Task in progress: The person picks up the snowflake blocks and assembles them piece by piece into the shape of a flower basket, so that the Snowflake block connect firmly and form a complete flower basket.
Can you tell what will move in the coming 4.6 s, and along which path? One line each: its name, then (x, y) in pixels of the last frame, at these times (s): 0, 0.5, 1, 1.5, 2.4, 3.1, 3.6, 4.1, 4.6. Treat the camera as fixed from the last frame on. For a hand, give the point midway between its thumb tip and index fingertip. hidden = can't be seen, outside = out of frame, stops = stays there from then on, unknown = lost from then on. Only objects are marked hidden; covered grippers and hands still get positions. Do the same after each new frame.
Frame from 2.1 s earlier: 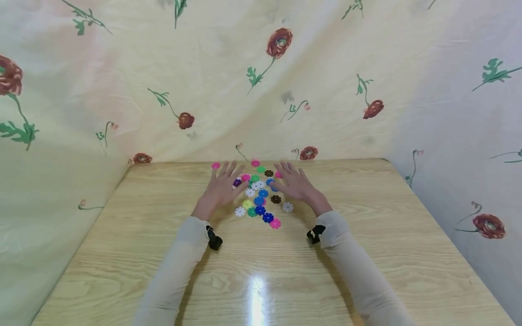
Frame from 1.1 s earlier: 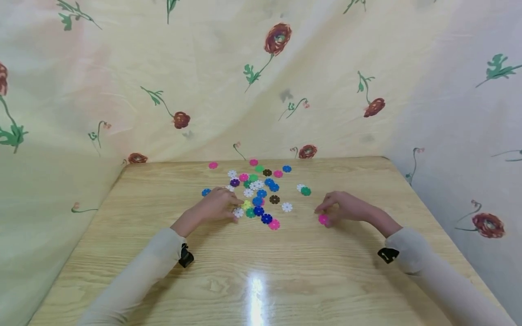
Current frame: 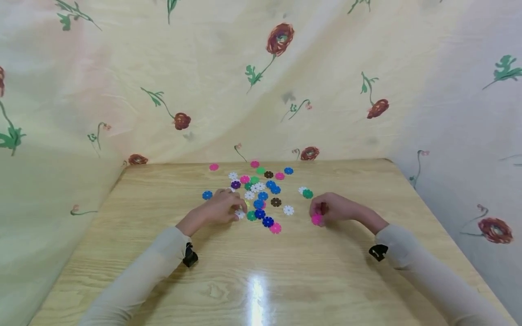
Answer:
white snowflake block: (240, 215) (237, 211) (242, 194) (258, 187) (259, 184) (251, 172) stops
pink snowflake block: (318, 219) (309, 215) (288, 188) (273, 177) (267, 181) (255, 177) stops
white snowflake block: (289, 210) (289, 210) (289, 210) (289, 210) (289, 210) (289, 210) (289, 210) (288, 209) (286, 193)
left hand: (251, 217) (249, 213) (258, 191) (268, 186) (268, 182) (261, 170) (259, 173) (260, 173) (261, 169)
right hand: (324, 220) (316, 214) (297, 186) (282, 176) (275, 178) (275, 177) (295, 204) (295, 210) (293, 191)

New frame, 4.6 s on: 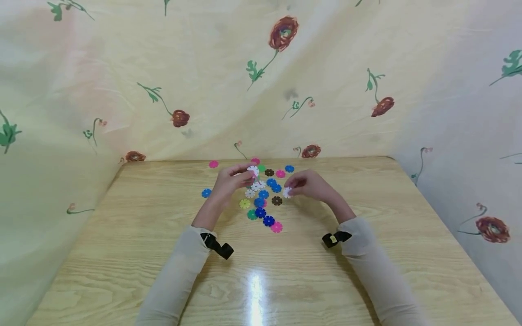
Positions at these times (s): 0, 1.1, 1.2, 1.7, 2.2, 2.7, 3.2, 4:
white snowflake block: (287, 192) (270, 170) (271, 171) (268, 172) (262, 175) (256, 176) stops
brown snowflake block: (277, 201) (277, 201) (277, 201) (277, 201) (277, 201) (277, 201) (276, 202) (272, 182)
right hand: (295, 190) (281, 171) (280, 171) (277, 172) (274, 175) (282, 192) (284, 201) (282, 180)

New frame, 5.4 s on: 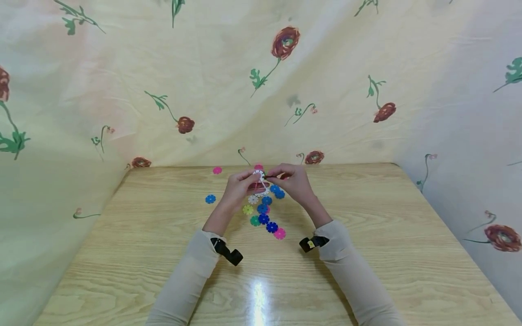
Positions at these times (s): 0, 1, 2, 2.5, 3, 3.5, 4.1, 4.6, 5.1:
white snowflake block: (259, 176) (258, 175) (254, 171) (247, 169) (244, 169) (245, 170) (247, 170) (252, 172) (253, 173)
pink snowflake block: (257, 187) (255, 187) (247, 181) hidden hidden hidden hidden hidden hidden
white snowflake block: (263, 186) (262, 187) (254, 182) (246, 181) (242, 181) (242, 181) (244, 181) (248, 183) (248, 184)
brown snowflake block: (268, 176) (267, 178) (260, 178) (253, 178) (249, 180) (250, 180) (251, 178) hidden hidden
dark blue snowflake block: (272, 227) (272, 227) (272, 227) (272, 227) (272, 227) (271, 226) (275, 215) (271, 177) (265, 175)
left hand: (270, 173) (270, 173) (263, 168) (259, 168) (256, 169) (256, 169) (259, 169) (263, 169) (265, 169)
right hand: (276, 176) (275, 178) (268, 178) (271, 185) (279, 214) (280, 226) (283, 213) (279, 177) (274, 175)

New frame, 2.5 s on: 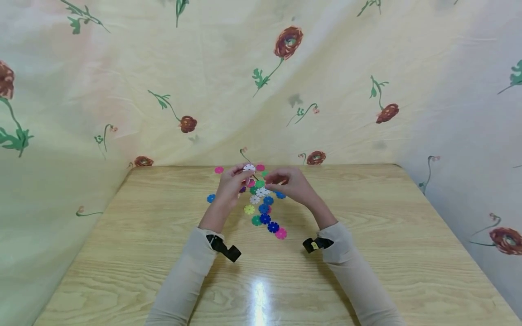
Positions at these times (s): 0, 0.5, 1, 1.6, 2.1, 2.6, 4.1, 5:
white snowflake block: (249, 168) (246, 169) (246, 169) (249, 169) (254, 171) (255, 172) (259, 172) (255, 170)
dark blue snowflake block: (273, 227) (273, 227) (272, 226) (276, 214) (273, 177) (266, 174) (266, 176) (260, 179)
right hand: (273, 184) (280, 214) (281, 226) (284, 213) (281, 176) (276, 174) (276, 176) (270, 181)

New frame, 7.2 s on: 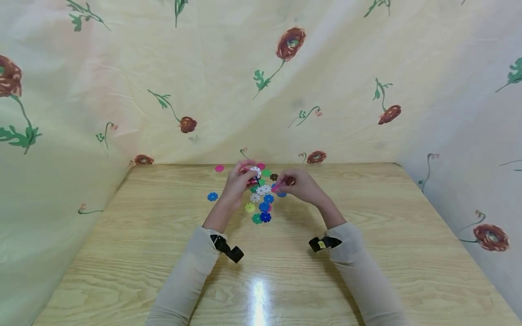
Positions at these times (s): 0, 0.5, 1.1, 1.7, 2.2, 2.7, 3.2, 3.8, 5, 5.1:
pink snowflake block: (277, 187) (268, 177) (267, 177) (264, 180) (259, 183) (251, 182) stops
green snowflake block: (315, 199) (315, 199) (315, 199) (315, 199) (315, 199) (315, 199) (315, 199) (311, 200) (264, 177) (264, 177)
right hand: (285, 190) (279, 178) (276, 179) (271, 182) (268, 187) (292, 183) (319, 193) (320, 202) (275, 178) (275, 178)

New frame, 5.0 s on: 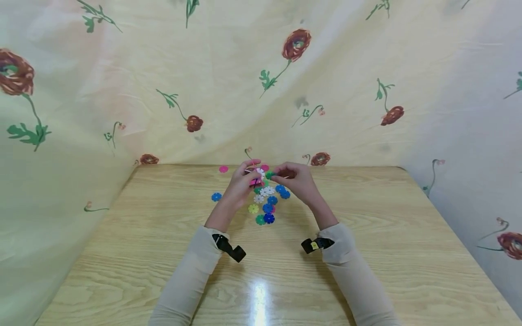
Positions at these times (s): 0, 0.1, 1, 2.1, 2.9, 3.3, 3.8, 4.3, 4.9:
green snowflake block: (270, 175) (270, 175) (269, 176) (261, 180) (258, 181) (258, 179) (257, 180) (258, 180) hidden
white snowflake block: (312, 197) (312, 197) (312, 197) (312, 197) (312, 197) (312, 197) (310, 198) (303, 199) (284, 182)
right hand: (280, 176) (280, 176) (278, 176) (270, 182) (312, 184) (319, 194) (319, 198) (313, 199) (294, 179)

